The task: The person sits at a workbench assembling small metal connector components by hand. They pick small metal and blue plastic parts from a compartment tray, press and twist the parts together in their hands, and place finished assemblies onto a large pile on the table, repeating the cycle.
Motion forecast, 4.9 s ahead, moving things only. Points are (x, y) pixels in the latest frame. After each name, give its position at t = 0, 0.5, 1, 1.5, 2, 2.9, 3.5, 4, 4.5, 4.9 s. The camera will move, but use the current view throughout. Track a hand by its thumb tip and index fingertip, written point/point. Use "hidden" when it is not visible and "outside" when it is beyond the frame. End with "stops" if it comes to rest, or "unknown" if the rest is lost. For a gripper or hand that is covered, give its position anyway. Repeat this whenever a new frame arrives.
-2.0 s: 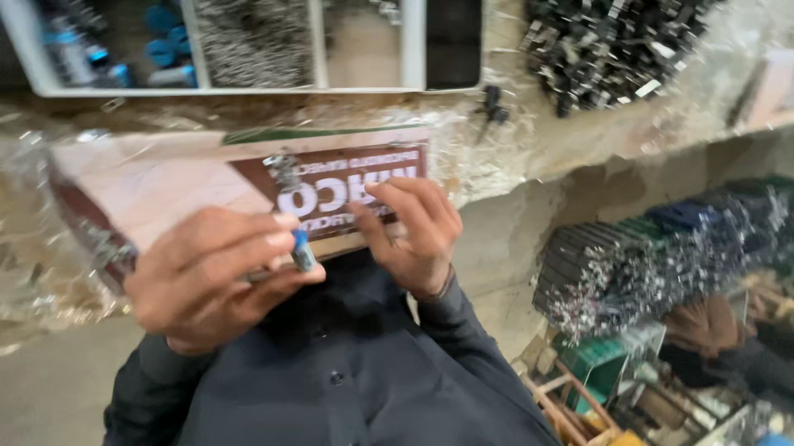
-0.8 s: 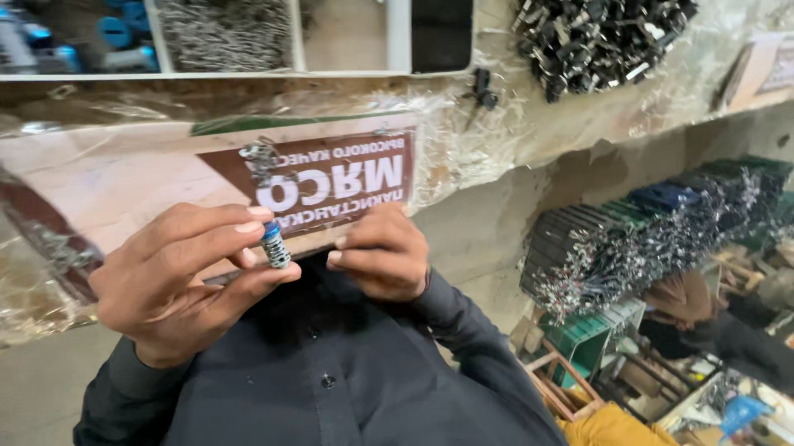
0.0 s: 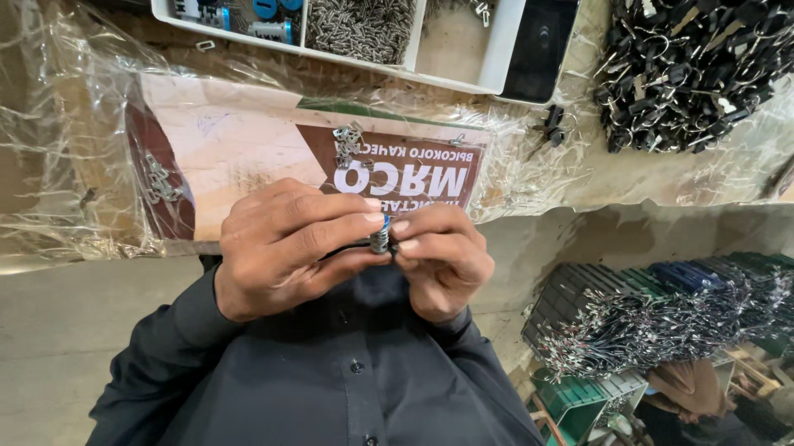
blue-capped metal lock cylinder: (381, 235) (384, 242) (395, 253) (388, 241) (399, 238) (414, 220) (389, 202) (374, 201) (418, 153) hidden
black-headed keys on a ring: (553, 125) (553, 125) (553, 125) (553, 125) (553, 125) (553, 125) (507, 231) (424, 201) (434, 104) hidden
left hand: (379, 256)/(370, 216) (375, 256)/(379, 227) (391, 272)/(390, 240) (390, 262)/(383, 227) (397, 263)/(394, 221) (380, 232)/(405, 211) (371, 205)/(381, 181) (362, 207)/(375, 185) (323, 182)/(288, 157) (295, 165)/(275, 151)
right hand: (399, 251)/(408, 246) (389, 256)/(396, 248) (415, 258)/(425, 242) (453, 152)/(468, 143) (422, 257)/(430, 250) (429, 241)/(441, 219) (523, 239)/(537, 219) (410, 212)/(424, 187) (443, 64)/(441, 49) outside

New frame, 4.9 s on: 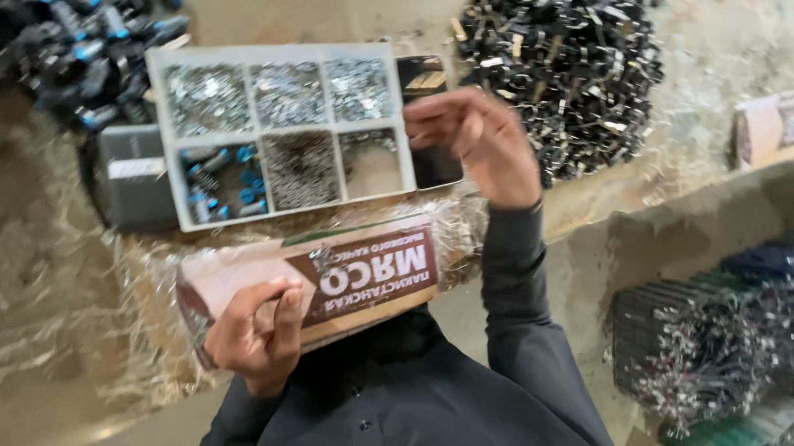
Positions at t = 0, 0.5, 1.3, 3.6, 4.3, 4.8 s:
black-headed keys on a ring: hidden outside (419, 249) (493, 199) (461, 176) (492, 168)
left hand: (292, 286)/(276, 281) (295, 275)/(281, 268) (386, 290)/(376, 250) unknown
right hand: (453, 109)/(428, 93) outside (397, 254)/(434, 262) (504, 187)/(513, 197) (479, 181)/(475, 161) (503, 160)/(501, 153)

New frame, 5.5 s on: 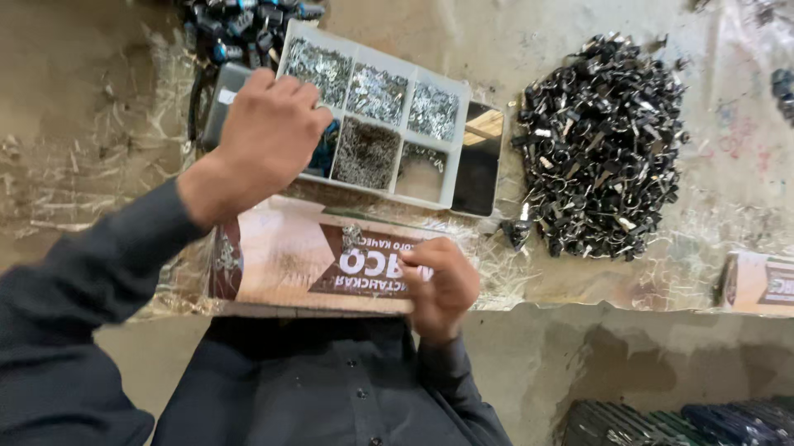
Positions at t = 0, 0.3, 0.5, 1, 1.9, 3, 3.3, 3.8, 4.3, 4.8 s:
blue-capped metal lock cylinder: hidden (351, 178) (390, 190) (364, 176) (354, 150) (356, 146) (352, 142) (353, 149) (357, 154) (358, 154)
left hand: (317, 133)/(312, 125) (349, 193)/(348, 155) (359, 230)/(380, 177) (365, 190)/(366, 154) (353, 165)/(360, 123) (350, 158)/(360, 123) (357, 160)/(355, 121) (357, 163)/(352, 129) stops
right hand: (407, 265)/(413, 255) (368, 200)/(384, 174) (389, 197)/(391, 183) (374, 190)/(381, 174) (371, 154)/(370, 146) (364, 154)/(370, 149) (374, 152)/(375, 156) (370, 154)/(365, 158) (367, 149)/(369, 150) (370, 153)/(370, 157)

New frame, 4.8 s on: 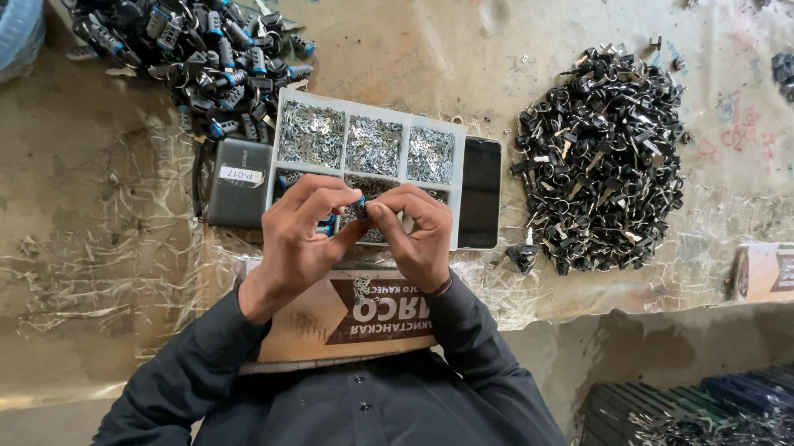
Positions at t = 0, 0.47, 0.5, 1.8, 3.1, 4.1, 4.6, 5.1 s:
right hand: (372, 205)/(373, 209) (371, 214)/(376, 193) (369, 216)/(374, 194) (377, 194)/(380, 184) (368, 199)/(374, 190) (380, 206)/(378, 205) stops

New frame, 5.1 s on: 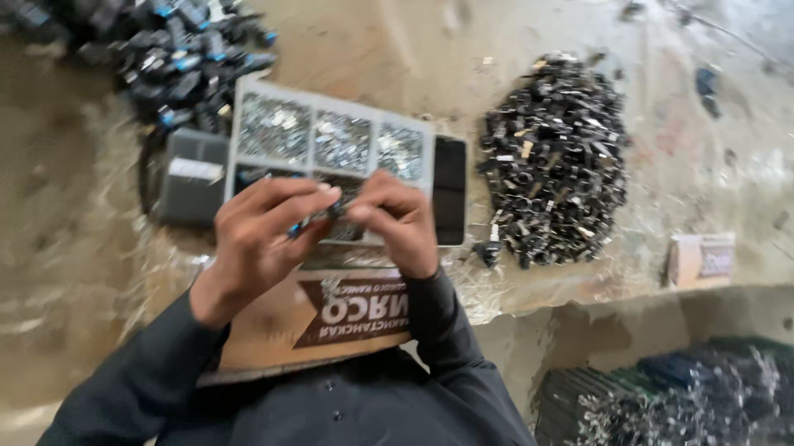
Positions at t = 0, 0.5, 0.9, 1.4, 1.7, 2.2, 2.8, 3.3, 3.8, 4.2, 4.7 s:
left hand: (326, 219)/(331, 193) (332, 216)/(334, 186) (336, 217)/(341, 186) (336, 210)/(331, 177) (338, 209)/(331, 175) (337, 211)/(330, 176) (340, 212)/(336, 183) (338, 212)/(332, 181) (340, 216)/(328, 185) (338, 214)/(327, 183) (329, 208)/(325, 174)
right hand: (351, 209)/(351, 205) (352, 207)/(352, 198) (357, 204)/(362, 197) (353, 187)/(355, 176) (354, 182)/(356, 170) (364, 192)/(365, 193) (363, 193)/(359, 193) (351, 195)/(357, 182) (365, 197)/(363, 199) (357, 191)/(360, 181) (342, 191)/(340, 179)

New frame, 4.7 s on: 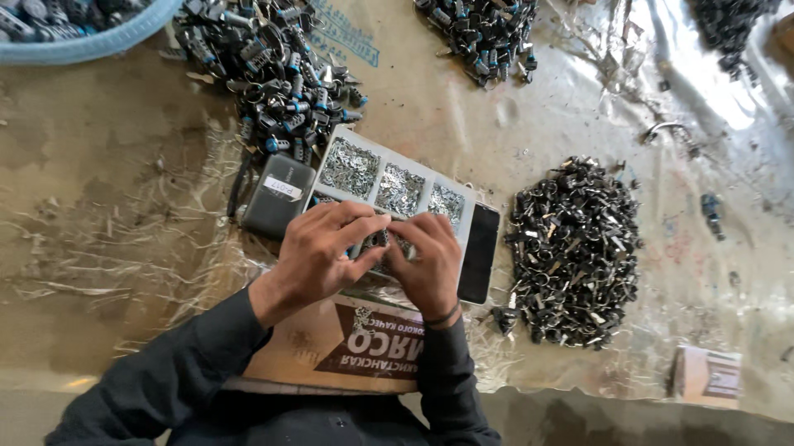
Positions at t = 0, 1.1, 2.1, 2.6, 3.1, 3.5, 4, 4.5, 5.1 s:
blue-capped metal lock cylinder: (382, 237) (374, 238) (372, 245) (355, 272) (318, 265) (231, 327) (357, 392) (296, 366) (371, 397)
black-headed keys on a ring: (504, 318) (504, 318) (504, 318) (504, 318) (504, 318) (486, 317) (495, 332) (495, 338) (495, 338)
left hand: (379, 249)/(385, 219) (372, 249)/(375, 219) (371, 250)/(380, 227) (346, 279)/(344, 261) (328, 291)/(327, 263) (244, 345)/(218, 316) (355, 405)/(358, 379) (307, 386)/(292, 358) (372, 413)/(374, 379)
right hand: (389, 238)/(390, 227) (391, 236)/(395, 236) (382, 243)/(390, 247) (362, 297)/(384, 260) (400, 324)/(422, 302) (492, 320)/(495, 308) (499, 336)/(507, 334) (353, 414)/(397, 364) (384, 426)/(385, 418)

